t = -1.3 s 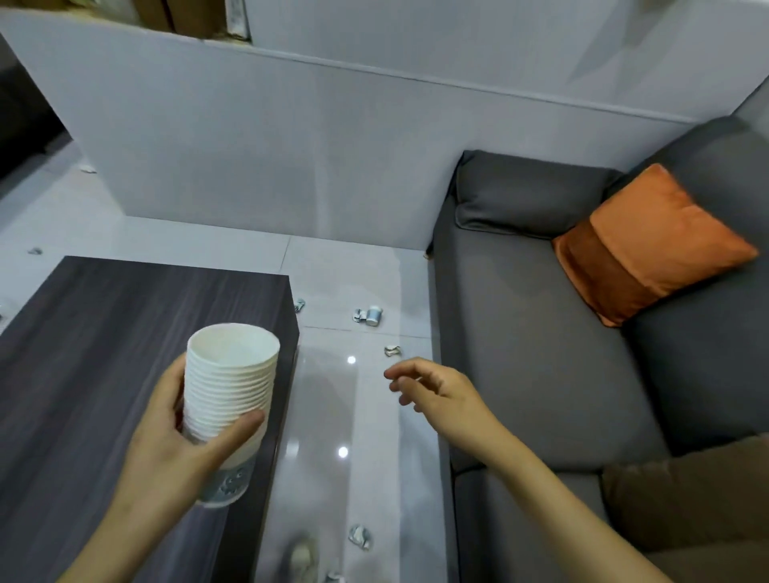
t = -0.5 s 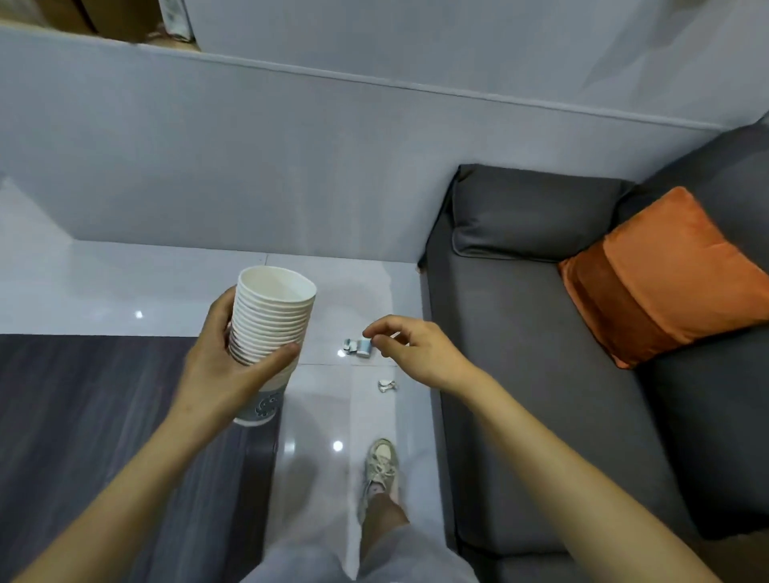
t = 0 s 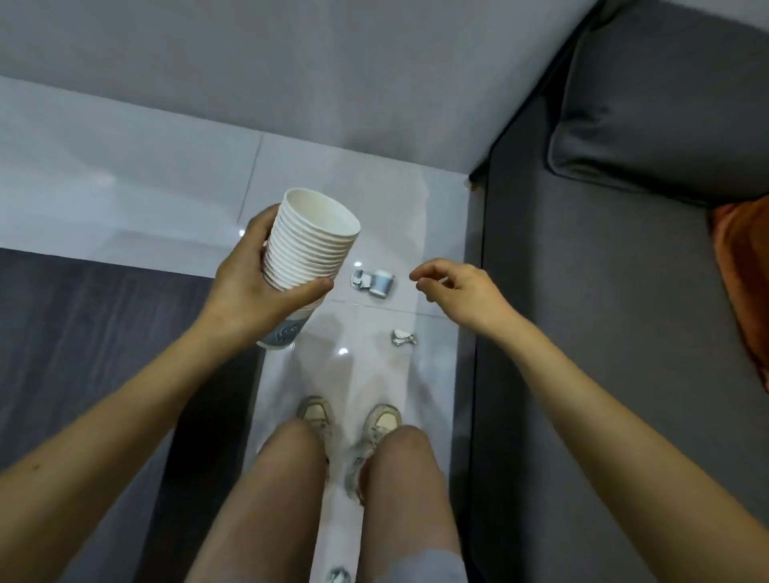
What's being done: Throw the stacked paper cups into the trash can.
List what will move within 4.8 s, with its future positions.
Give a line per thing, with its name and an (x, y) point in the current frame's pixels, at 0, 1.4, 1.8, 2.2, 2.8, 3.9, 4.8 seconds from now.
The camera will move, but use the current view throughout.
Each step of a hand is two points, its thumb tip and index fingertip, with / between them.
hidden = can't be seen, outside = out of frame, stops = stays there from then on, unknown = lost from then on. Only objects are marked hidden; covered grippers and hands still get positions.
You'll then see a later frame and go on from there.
stack of paper cups: (305, 258) (334, 264) (353, 195) (302, 58) outside outside outside
blue and white paper cup: (381, 284) (375, 233) hidden hidden hidden hidden hidden
left hand: (341, 285)/(295, 201) (357, 277)/(340, 249) (398, 126)/(367, 51) unknown
right hand: (416, 276)/(405, 277) (390, 227)/(386, 235) (391, 65)/(380, 68) unknown

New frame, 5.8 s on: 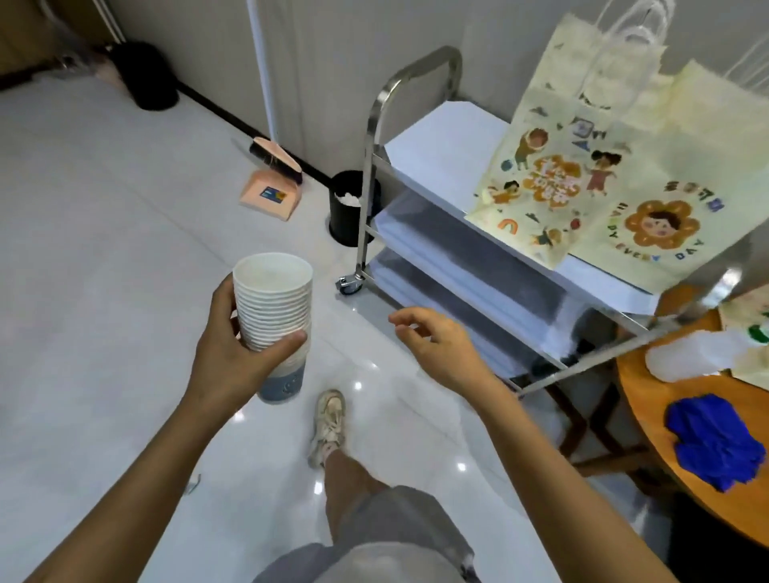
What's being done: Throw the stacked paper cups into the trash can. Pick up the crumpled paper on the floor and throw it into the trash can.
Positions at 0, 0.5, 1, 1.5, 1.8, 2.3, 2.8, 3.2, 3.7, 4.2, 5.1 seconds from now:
stack of paper cups: (275, 319) (241, 177) (314, 149) (353, 171) (358, 204) stops
crumpled paper ball: (193, 484) (193, 484) (193, 484) (193, 484) (193, 484) (193, 484) (193, 484) (193, 484) (193, 484) (193, 484) (221, 549)
left hand: (299, 337)/(246, 266) (230, 91)/(195, 50) (295, 61)/(292, 32) (348, 98)/(351, 83) (339, 116)/(348, 107) (328, 94)/(338, 99) (265, 110)/(270, 116) (137, 203)/(136, 212) (96, 344)/(103, 358) (189, 456)/(198, 470) (256, 517)/(269, 530)
right hand: (396, 324)/(386, 317) (298, 114)/(293, 115) (327, 80)/(324, 82) (359, 104)/(356, 106) (359, 120)/(356, 122) (342, 101)/(341, 104) (234, 154)/(242, 158) (56, 253)/(75, 256) (5, 379)/(24, 383) (153, 473)/(167, 485) (220, 538)/(231, 548)

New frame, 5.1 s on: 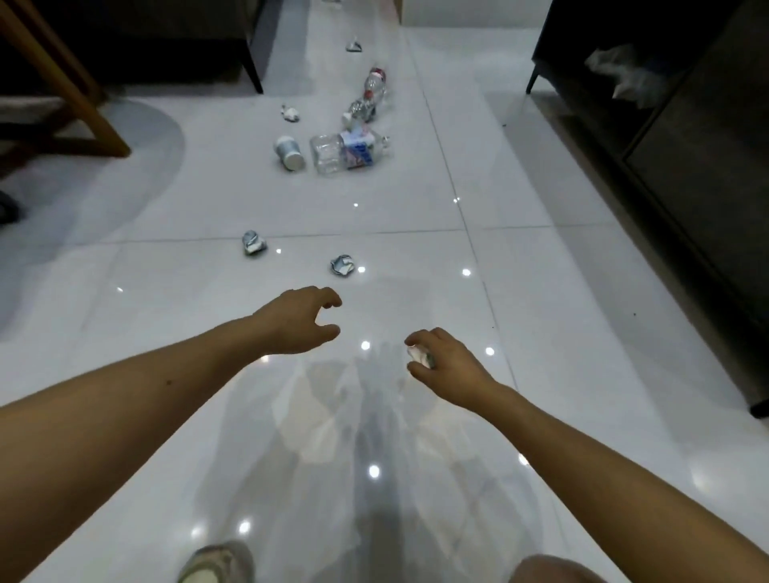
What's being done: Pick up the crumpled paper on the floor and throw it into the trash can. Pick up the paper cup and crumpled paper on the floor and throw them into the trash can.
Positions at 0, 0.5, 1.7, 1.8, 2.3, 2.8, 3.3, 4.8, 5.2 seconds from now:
crumpled paper ball: (419, 355) (376, 296) (345, 302) (327, 316) (88, 488) outside hidden hidden hidden
crumpled paper ball: (342, 266) (342, 266) (288, 307) (264, 317) outside outside hidden hidden hidden
left hand: (338, 323)/(340, 297) (334, 281)/(334, 257) (286, 303)/(290, 295) (265, 314)/(268, 305) outside outside unknown
right hand: (409, 361)/(405, 339) (370, 294)/(373, 278) (333, 303)/(334, 288) (314, 319)/(313, 302) (67, 510)/(55, 471) outside unknown

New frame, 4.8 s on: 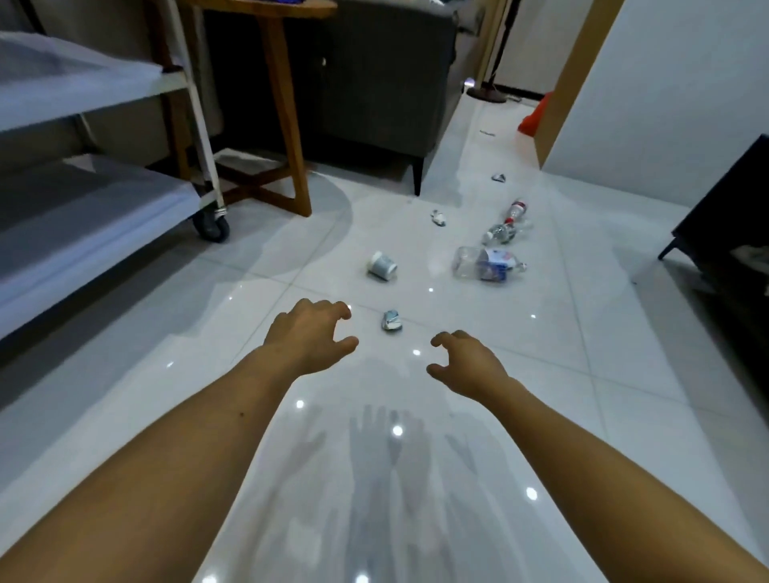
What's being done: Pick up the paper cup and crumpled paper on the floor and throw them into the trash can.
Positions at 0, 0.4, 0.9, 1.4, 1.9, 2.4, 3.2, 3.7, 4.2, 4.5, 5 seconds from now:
crumpled paper ball: (392, 321) (392, 321) (392, 321) (400, 319) (371, 298) (336, 282) (294, 270) (107, 275) outside outside hidden
blue and white paper cup: (382, 266) (382, 266) (382, 266) (382, 266) (391, 259) (375, 267) (360, 257) (206, 255) outside outside outside
left hand: (356, 330)/(349, 304) (333, 295)/(337, 250) (372, 288)/(373, 258) (403, 322)/(407, 318) (381, 293)/(380, 295) (348, 279)/(347, 280) (306, 270)/(304, 264) (127, 268)/(121, 264) outside outside unknown
right hand: (427, 362)/(431, 337) (375, 332)/(389, 309) (409, 285)/(413, 267) (429, 274)/(423, 256) (394, 259)/(406, 242) (376, 270)/(384, 263) (349, 270)/(365, 243) (198, 274)/(205, 238) outside outside outside

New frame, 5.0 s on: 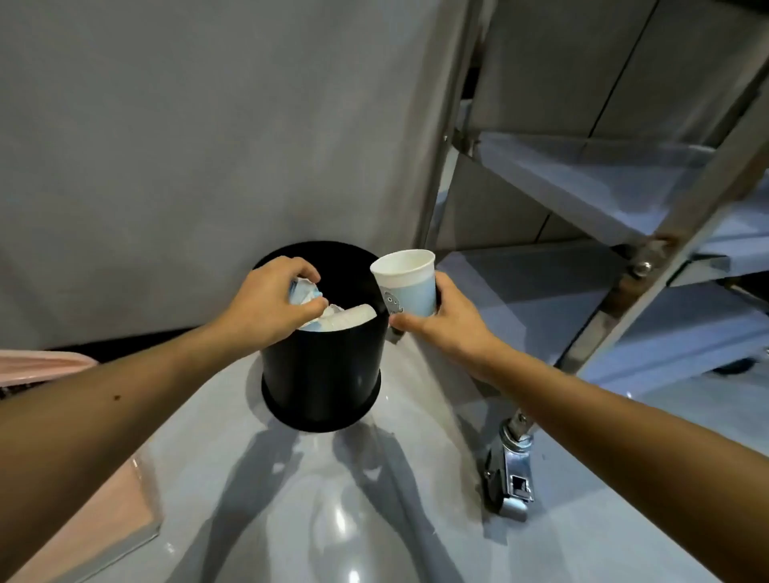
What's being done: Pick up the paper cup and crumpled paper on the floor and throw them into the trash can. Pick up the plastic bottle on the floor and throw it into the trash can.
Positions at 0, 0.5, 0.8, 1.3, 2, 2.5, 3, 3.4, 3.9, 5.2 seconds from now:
blue and white paper cup: (406, 285) (375, 270) (372, 273) (357, 279) (344, 277) hidden hidden hidden hidden hidden
left hand: (326, 295)/(321, 275) (325, 290)/(314, 274) (331, 295)/(321, 275) (312, 304)/(306, 281) (290, 304)/(290, 285) (309, 303)/(314, 288) (474, 374)/(469, 348) (688, 501)/(663, 437) outside outside
right hand: (390, 315)/(411, 273) (358, 292)/(378, 254) (357, 299)/(376, 260) (346, 300)/(364, 264) (335, 300)/(355, 247) (350, 307)/(367, 253) (512, 427)/(506, 375) (727, 524)/(707, 450) outside outside

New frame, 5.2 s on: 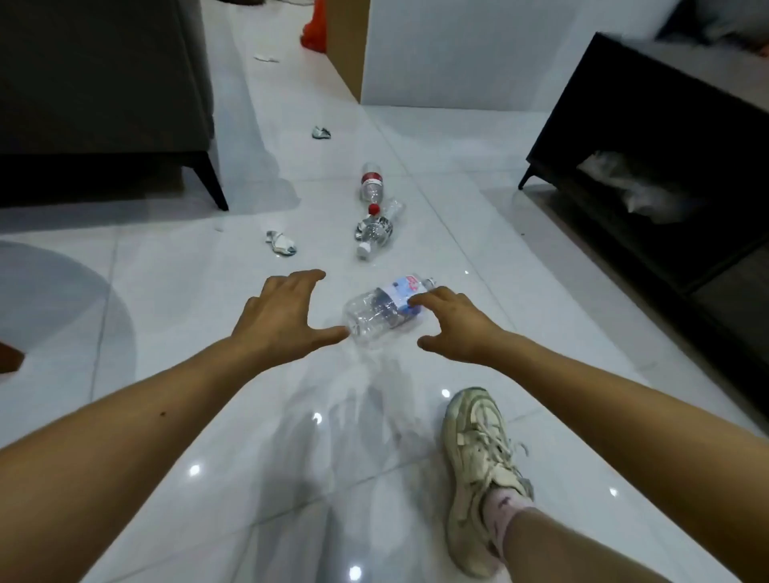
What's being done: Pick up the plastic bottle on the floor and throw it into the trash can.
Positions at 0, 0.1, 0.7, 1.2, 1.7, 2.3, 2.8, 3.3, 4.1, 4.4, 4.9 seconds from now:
large clear bottle with blue and pink label: (387, 308) (387, 308) (396, 291) (383, 278) (328, 246) outside hidden hidden hidden hidden hidden
clear bottle with white cap and green label: (379, 230) (379, 230) (379, 230) (392, 233) (350, 205) outside hidden hidden hidden hidden hidden
left hand: (349, 326)/(324, 265) (365, 310)/(339, 258) (391, 308)/(378, 261) (377, 292)/(368, 250) (320, 272)/(311, 209) outside unknown
right hand: (419, 339)/(410, 295) (419, 310)/(411, 274) (387, 239)/(362, 217) (387, 247)/(368, 239) (344, 197)/(343, 171) outside unknown

